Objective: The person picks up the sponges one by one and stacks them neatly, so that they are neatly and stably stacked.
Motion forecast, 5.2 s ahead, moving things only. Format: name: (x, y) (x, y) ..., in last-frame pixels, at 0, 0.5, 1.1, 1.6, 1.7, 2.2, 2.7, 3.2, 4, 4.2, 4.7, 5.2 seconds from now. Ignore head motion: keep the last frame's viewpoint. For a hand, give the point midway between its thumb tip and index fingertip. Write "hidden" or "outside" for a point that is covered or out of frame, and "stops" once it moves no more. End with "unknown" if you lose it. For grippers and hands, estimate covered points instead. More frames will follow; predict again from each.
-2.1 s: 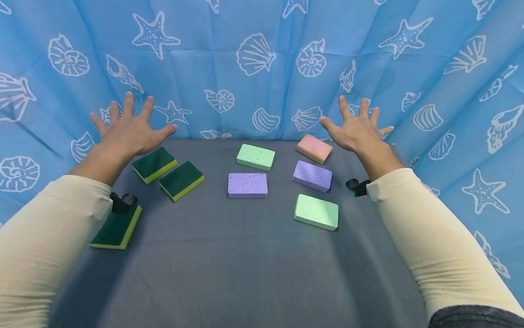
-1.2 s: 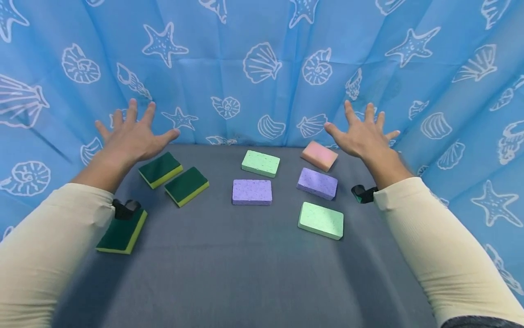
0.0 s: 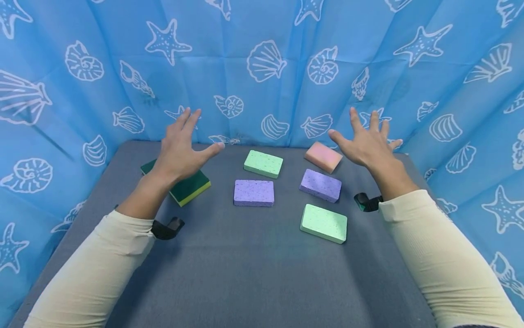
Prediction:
left hand: (215, 126) (229, 147) (238, 171) (242, 185) (243, 186) (245, 189) unknown
right hand: (348, 118) (347, 120) (344, 126) (342, 130) (342, 132) (340, 134) (346, 130) (362, 136) (360, 181) (353, 192) (341, 218) (337, 225)

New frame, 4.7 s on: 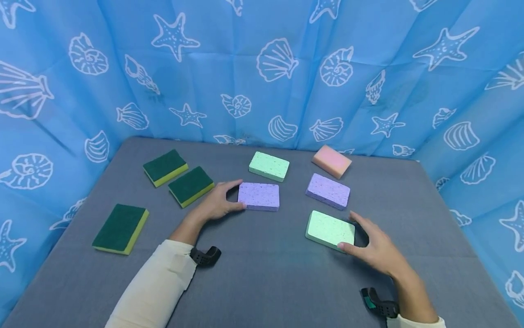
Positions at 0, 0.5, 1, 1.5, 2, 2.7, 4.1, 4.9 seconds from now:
light green sponge: (330, 231) (330, 231) (330, 216) (311, 200) (290, 188) (272, 182) (259, 191) (260, 191)
right hand: (350, 227) (345, 234) (345, 219) (328, 202) (306, 190) (289, 184) (274, 189) (274, 190)

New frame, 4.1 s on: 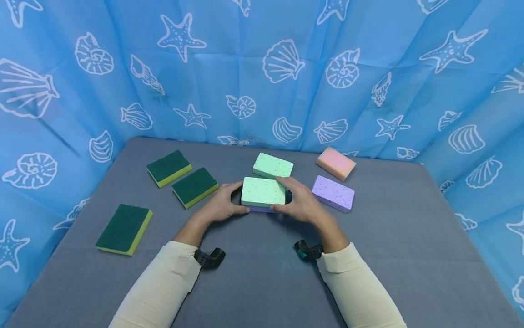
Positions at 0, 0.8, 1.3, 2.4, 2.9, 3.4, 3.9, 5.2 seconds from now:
right hand: (278, 191) (279, 191) (279, 191) (311, 173) (355, 168) (371, 173) (366, 184) (350, 197)

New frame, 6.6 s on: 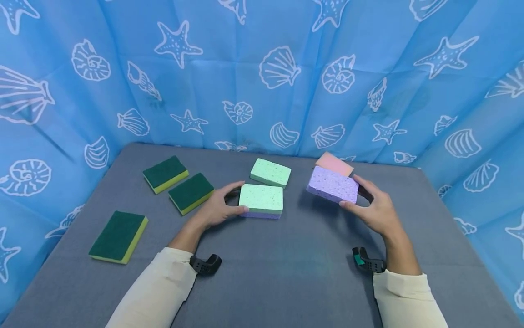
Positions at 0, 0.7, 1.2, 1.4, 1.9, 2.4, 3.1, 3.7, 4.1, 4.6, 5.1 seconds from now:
purple sponge: (332, 185) (321, 179) (303, 177) (295, 178) (278, 180) (269, 184) (262, 192) stops
right hand: (352, 189) (340, 183) (324, 181) (315, 182) (299, 182) (287, 186) (280, 191) stops

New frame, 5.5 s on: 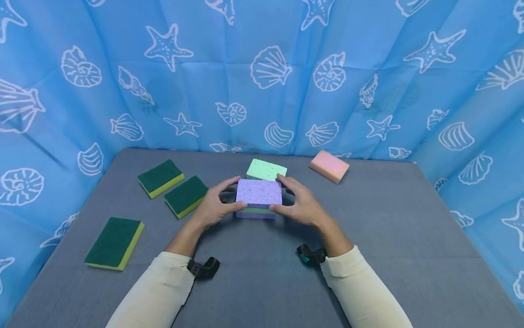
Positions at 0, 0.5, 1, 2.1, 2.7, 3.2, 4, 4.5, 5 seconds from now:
light green sponge: (267, 170) (267, 170) (267, 170) (267, 170) (270, 171) (278, 164) (287, 154) (282, 157) (273, 161)
right hand: (279, 189) (305, 167) (299, 160) (286, 176) (289, 175) (297, 168) (310, 160) (310, 162) (300, 167)

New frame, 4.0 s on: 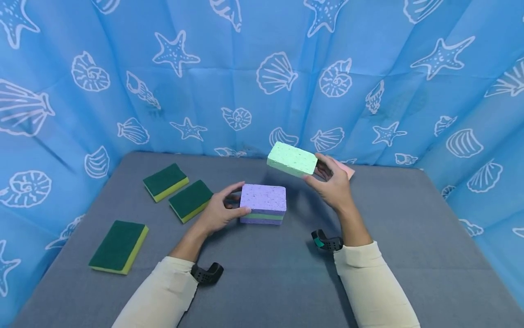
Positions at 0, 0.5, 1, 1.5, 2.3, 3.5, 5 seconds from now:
light green sponge: (292, 159) (288, 162) (279, 167) (269, 176) (264, 189) (264, 193) (266, 193)
left hand: (252, 196) (251, 196) (252, 196) (251, 196) (250, 196) (250, 196) (254, 184)
right hand: (316, 165) (315, 167) (306, 172) (297, 179) (288, 187) (287, 192) (287, 194)

